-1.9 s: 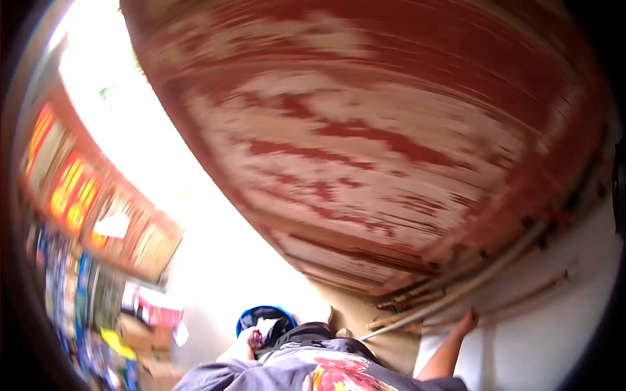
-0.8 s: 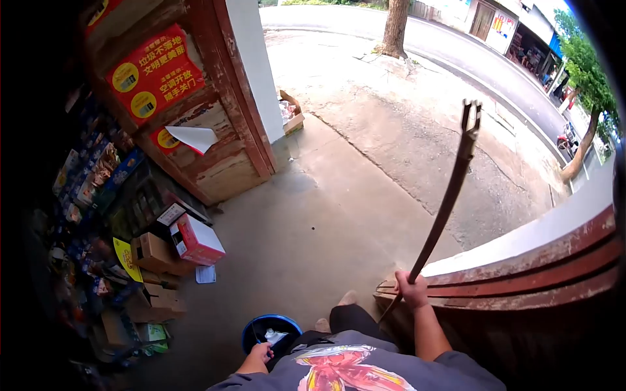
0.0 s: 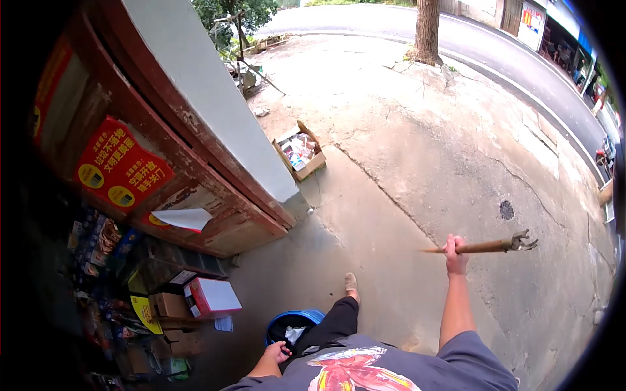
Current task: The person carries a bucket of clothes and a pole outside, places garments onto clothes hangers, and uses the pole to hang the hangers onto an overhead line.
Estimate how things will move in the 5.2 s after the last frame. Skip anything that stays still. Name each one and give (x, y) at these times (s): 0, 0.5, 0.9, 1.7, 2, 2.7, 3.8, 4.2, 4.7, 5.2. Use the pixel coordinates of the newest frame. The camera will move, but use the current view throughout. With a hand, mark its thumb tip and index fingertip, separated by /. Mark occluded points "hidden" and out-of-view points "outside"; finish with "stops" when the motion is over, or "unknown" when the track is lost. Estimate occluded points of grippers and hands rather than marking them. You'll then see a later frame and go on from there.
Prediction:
blue plastic bucket: (295, 329) (308, 259) (322, 205) (337, 153) (334, 132) (328, 105) (297, 71) (289, 70) (281, 66) (279, 68)
wooden pole with forked metal tip: (474, 248) (493, 199) (476, 111) (433, 72) (413, 52) (380, 31) (302, 6) (289, 13) (269, 20) (259, 24)
black trousers with white pockets: (294, 333) (314, 261) (329, 208) (343, 153) (339, 131) (331, 103) (298, 70) (290, 68) (281, 66) (280, 67)
left hand: (285, 341)/(284, 343) (311, 258)/(309, 263) (337, 195)/(332, 202) (348, 128)/(346, 134) (348, 106)/(345, 111) (334, 80)/(333, 85) (298, 53)/(298, 55) (288, 54)/(289, 56) (281, 51)/(281, 53) (281, 43)/(283, 46)
right hand: (450, 237)/(451, 249) (487, 197)/(486, 207) (473, 119)/(472, 126) (431, 91)/(433, 93) (416, 68)/(418, 69) (382, 39)/(384, 39) (299, 12)/(300, 12) (289, 15)/(289, 16) (269, 23)/(270, 24) (260, 29)/(261, 29)

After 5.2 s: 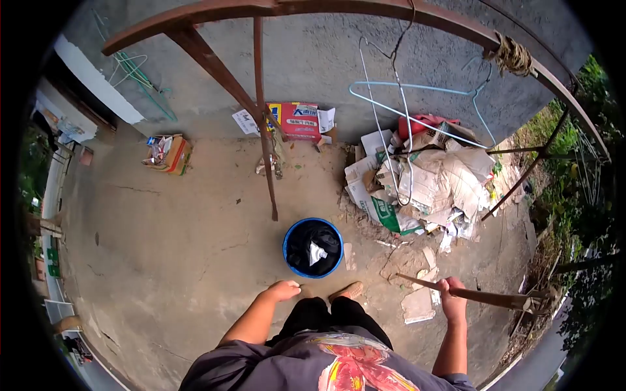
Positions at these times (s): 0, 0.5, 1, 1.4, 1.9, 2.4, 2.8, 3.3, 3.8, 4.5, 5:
wooden pole with forked metal tip: (468, 294) (161, 184) (201, 194) (235, 166) (241, 166) (233, 172) stops
white wire hanger: (391, 122) (391, 122) (391, 122) (391, 122) (391, 122) (384, 95) (314, 211) (352, 300) (342, 312) (342, 286) (309, 221)
black trousers with white pockets: (314, 249) (314, 249) (314, 249) (314, 249) (314, 249) (314, 249) (314, 249) (314, 249) (315, 243) (206, 293) (207, 291)
left hand: (302, 290)/(299, 286) (237, 288)/(239, 282) (221, 218)/(218, 215) (240, 193)/(238, 189) (247, 200)/(239, 180) (214, 213)/(207, 195) (240, 237)/(241, 229) (295, 255)/(291, 255) (304, 241)/(302, 235) (130, 306)/(132, 288) (135, 320)/(133, 312)
right hand: (439, 283)/(440, 288) (216, 299)/(222, 275) (337, 268)/(337, 267) (363, 261)/(361, 265) (353, 217)/(351, 208) (381, 83)/(383, 74) (326, 222)/(335, 227) (354, 306)/(349, 316) (346, 314)/(338, 321) (354, 271)/(343, 276) (283, 289)/(283, 273)

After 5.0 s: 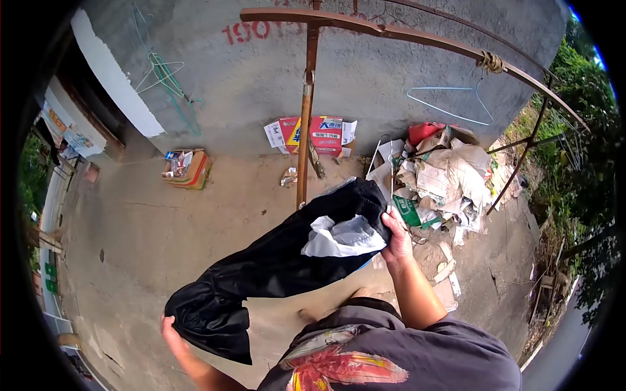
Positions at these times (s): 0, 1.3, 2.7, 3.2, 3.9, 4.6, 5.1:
white wire hanger: (383, 176) (257, 168) (180, 232) (283, 233) (283, 279) (269, 203) (227, 238)
black trousers with white pockets: (284, 259) (246, 324) (214, 362) (228, 345) (255, 328) (243, 316) (176, 329)
left hand: (174, 316)/(169, 309) (215, 338)/(208, 314) (168, 338)/(177, 330) (178, 327)/(186, 321) (231, 321)/(224, 303) (237, 322)/(222, 312) (156, 335)/(144, 336)
right hand: (383, 217)/(377, 209) (248, 268)/(249, 263) (199, 307)/(196, 301) (240, 287)/(238, 296) (257, 263)/(258, 279) (236, 232)/(226, 242) (241, 274)/(248, 259)

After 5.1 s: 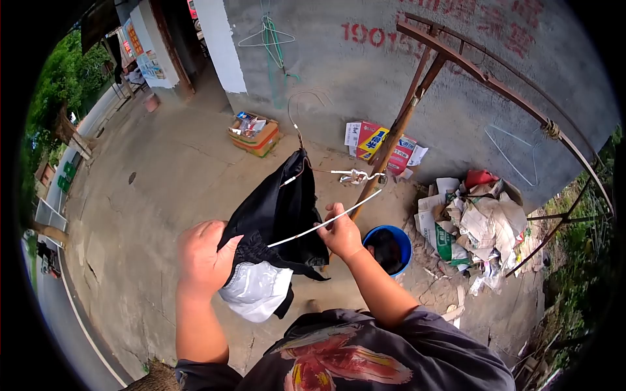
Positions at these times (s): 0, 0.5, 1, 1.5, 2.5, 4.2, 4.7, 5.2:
wooden pole with forked metal tip: (385, 158) (385, 158) (364, 164) (277, 145) (245, 145) hidden hidden hidden
white wire hanger: (318, 191) (239, 205) (213, 142) (231, 99) (217, 99) hidden hidden hidden
black trousers with white pockets: (274, 235) (241, 229) (224, 170) (237, 142) (220, 149) hidden hidden outside
left hand: (238, 236)/(223, 232) (183, 224)/(180, 217) (169, 188)/(166, 185) (179, 154)/(173, 151) (158, 148)/(149, 141) unknown
right hand: (320, 225)/(332, 214) (310, 244)/(311, 241) (379, 138)/(376, 145) (280, 176)/(283, 189) (261, 165)/(264, 179) unknown

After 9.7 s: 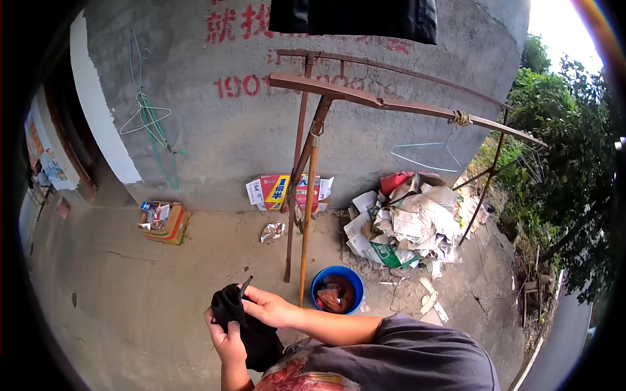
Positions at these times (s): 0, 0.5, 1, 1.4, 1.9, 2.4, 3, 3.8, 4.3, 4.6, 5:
black garment with drawstring: (246, 327) (236, 327) (248, 320) (247, 314) (237, 334) (199, 349) (150, 320) (102, 244) (84, 239) (79, 235) (71, 224)
light blue wire hanger: (430, 156) (423, 154) (433, 141) (432, 171) (303, 312) (148, 317) (105, 283) (67, 208) (57, 219) (60, 219) (58, 211)
left hand: (234, 318)/(218, 304) (207, 317)/(207, 308) (221, 311)/(215, 300) (225, 307)/(215, 293) (216, 334)/(206, 324) (155, 352)/(147, 348) (98, 313)/(98, 308) (61, 256)/(61, 256) (49, 246)/(51, 244) (47, 238)/(48, 236) (41, 222)/(43, 221)
right hand: (241, 300)/(230, 289) (446, 137)/(453, 137) (450, 134)/(444, 141) (448, 177)/(444, 184) (322, 292)/(329, 303) (151, 339)/(149, 332) (97, 294)/(101, 295) (57, 205)/(62, 210) (44, 196)/(47, 205) (49, 203)/(50, 207) (50, 194)/(49, 198)

